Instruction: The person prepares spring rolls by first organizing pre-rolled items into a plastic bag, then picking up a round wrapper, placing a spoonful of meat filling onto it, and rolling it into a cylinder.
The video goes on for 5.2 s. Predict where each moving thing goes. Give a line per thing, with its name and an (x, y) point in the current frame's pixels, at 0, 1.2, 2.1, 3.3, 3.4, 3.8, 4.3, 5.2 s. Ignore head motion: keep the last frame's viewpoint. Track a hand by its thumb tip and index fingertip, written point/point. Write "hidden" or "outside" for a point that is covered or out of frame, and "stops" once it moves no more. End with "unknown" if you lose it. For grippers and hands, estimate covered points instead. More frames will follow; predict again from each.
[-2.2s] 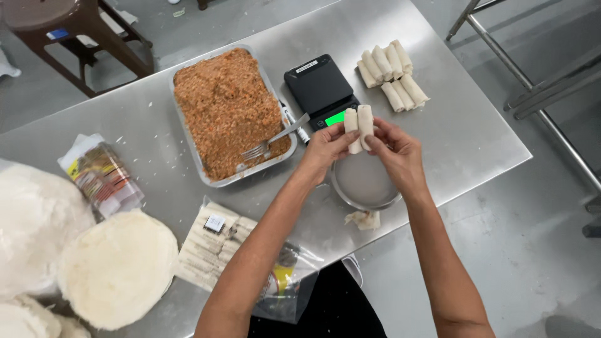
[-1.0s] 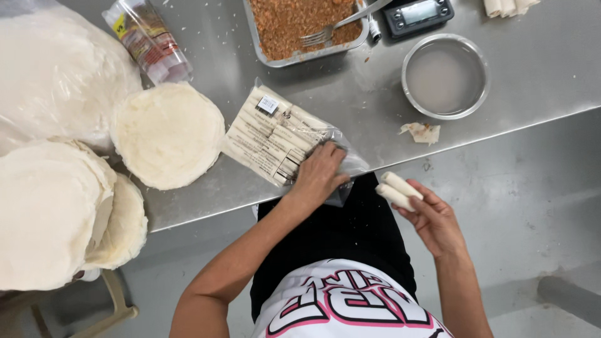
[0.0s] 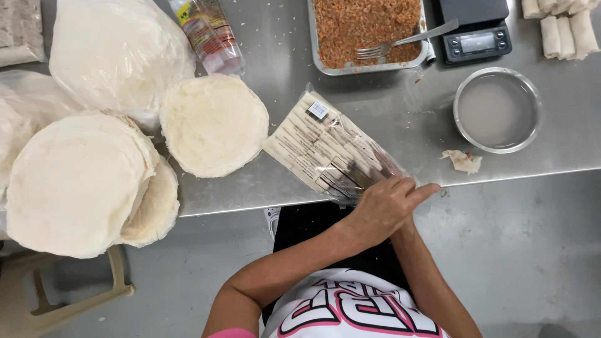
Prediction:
clear printed plastic bag of spring rolls: (329, 152) (331, 150) (330, 149) (320, 143) stops
bunch of five spring rolls: (568, 36) (568, 36) (568, 36) (562, 44) (551, 45) (558, 37) (499, 49) (508, 43)
left hand: (412, 195)/(435, 185) (354, 130)/(361, 110) (366, 149)/(375, 121) (547, 48)/(550, 36) (568, 31)/(560, 29) (577, 28)/(577, 20) (535, 28)/(527, 26) (558, 19)/(542, 25)
right hand: (375, 173)/(371, 168) (374, 166)/(362, 158) (372, 189)/(364, 191) outside (583, 30)/(596, 27) (593, 22)/outside (565, 40)/(594, 17) (572, 39)/(588, 35)

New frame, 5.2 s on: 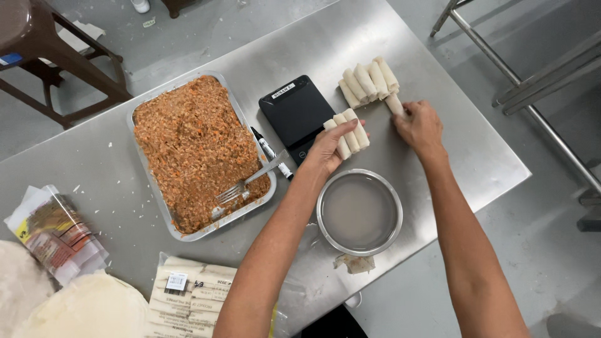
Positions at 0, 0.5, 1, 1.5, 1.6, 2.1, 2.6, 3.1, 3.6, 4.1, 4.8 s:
clear printed plastic bag of spring rolls: (208, 304) (208, 304) (208, 304) (208, 304) (208, 304) (208, 304) (208, 304) (216, 301) (205, 329) (210, 300) (214, 302)
bunch of five spring rolls: (347, 133) (358, 132) (343, 129) (339, 137) (338, 146) (325, 247) (270, 315) (354, 315) (261, 327) outside outside
left hand: (362, 120)/(358, 121) (368, 125)/(359, 122) (345, 116)/(342, 119) (348, 128)/(339, 124) (350, 134)/(341, 126) (342, 247)/(325, 205) (268, 288)/(263, 256) (288, 331)/(291, 306) outside outside outside
right hand: (392, 115)/(403, 106) (374, 134)/(374, 117) (365, 93)/(369, 73) (367, 136)/(368, 114) (368, 144)/(371, 119) (323, 258)/(359, 207) (297, 313)/(308, 257) (365, 323)/(382, 295) (281, 335)/(282, 299) outside/(248, 309) outside

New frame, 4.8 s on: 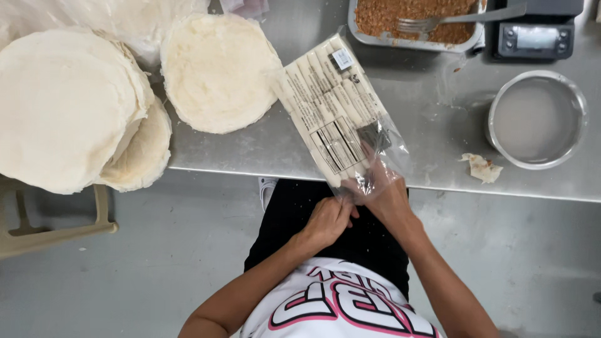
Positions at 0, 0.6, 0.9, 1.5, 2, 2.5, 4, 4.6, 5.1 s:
bunch of four spring rolls: outside outside outside outside outside (578, 8) outside outside (529, 76)
left hand: (348, 198)/(357, 217) (358, 253)/(355, 247) (584, 79)/(585, 88) outside outside outside outside outside outside
right hand: (332, 184)/(364, 166) (446, 202)/(432, 176) outside outside outside outside outside outside (508, 104)/outside

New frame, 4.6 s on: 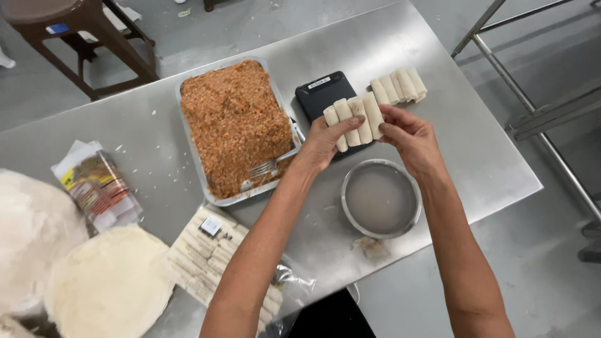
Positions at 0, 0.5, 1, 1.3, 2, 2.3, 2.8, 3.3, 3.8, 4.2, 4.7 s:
clear printed plastic bag of spring rolls: (221, 274) (221, 274) (221, 274) (239, 272) (247, 255) (249, 255) (263, 259) (258, 261) stops
bunch of four spring rolls: (354, 121) (327, 204) (314, 250) (347, 319) (303, 256) (312, 238) (322, 238) (314, 240) hidden hidden hidden
left hand: (369, 116)/(360, 118) (333, 194)/(324, 167) (293, 242)/(302, 213) (310, 299)/(316, 280) (326, 249)/(333, 240) (333, 251)/(334, 236) (351, 252)/(345, 234) (343, 253)/(343, 223) (279, 264)/(282, 251) (280, 266)/(284, 250) (265, 265)/(273, 241)
right hand: (381, 127)/(383, 105) (322, 230)/(347, 182) (316, 274)/(327, 233) (356, 333)/(356, 296) (322, 272)/(330, 257) (334, 255)/(340, 239) (356, 239)/(357, 229) (354, 256)/(351, 252) (301, 315)/(297, 300) (304, 334)/(300, 300) (298, 307)/(293, 295)

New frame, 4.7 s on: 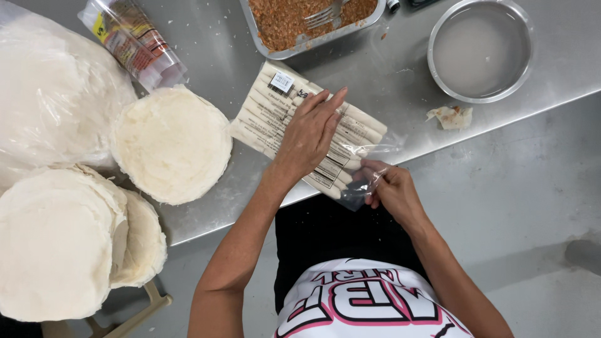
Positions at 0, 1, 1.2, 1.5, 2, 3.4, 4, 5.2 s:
left hand: (338, 116)/(345, 91) (399, 149)/(402, 137) (401, 142)/(405, 143) (406, 148)/(419, 137) (448, 108)/(443, 85) outside outside outside
right hand: (363, 169)/(357, 160) (354, 170)/(350, 161) (344, 174)/(342, 163) (345, 180)/(347, 163) outside outside outside outside

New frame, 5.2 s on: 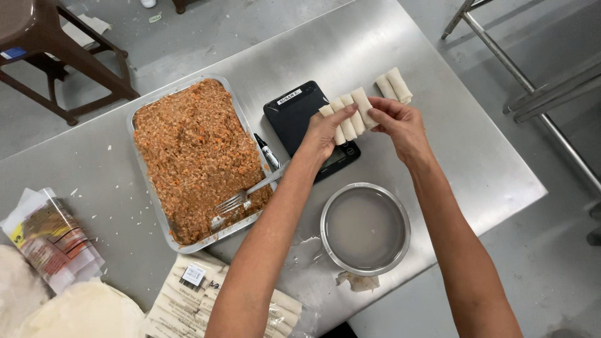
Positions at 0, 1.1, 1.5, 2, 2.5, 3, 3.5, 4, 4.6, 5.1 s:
clear printed plastic bag of spring rolls: (225, 308) (225, 308) (225, 308) (225, 308) (225, 308) (226, 310) (217, 313) (220, 314) (238, 282) (230, 293)
bunch of five spring rolls: (348, 115) (353, 153) (321, 250) outside outside outside outside outside hidden hidden
left hand: (359, 104)/(349, 106) (370, 137)/(359, 137) (343, 223)/(335, 222) (276, 322)/(271, 286) outside/(269, 321) outside outside outside outside outside
right hand: (368, 110)/(370, 99) (384, 145)/(385, 128) (360, 230)/(365, 205) outside/(308, 288) outside/(349, 302) outside/(309, 331) outside/(304, 317) outside/(249, 330) outside/(277, 298) outside/(273, 304)

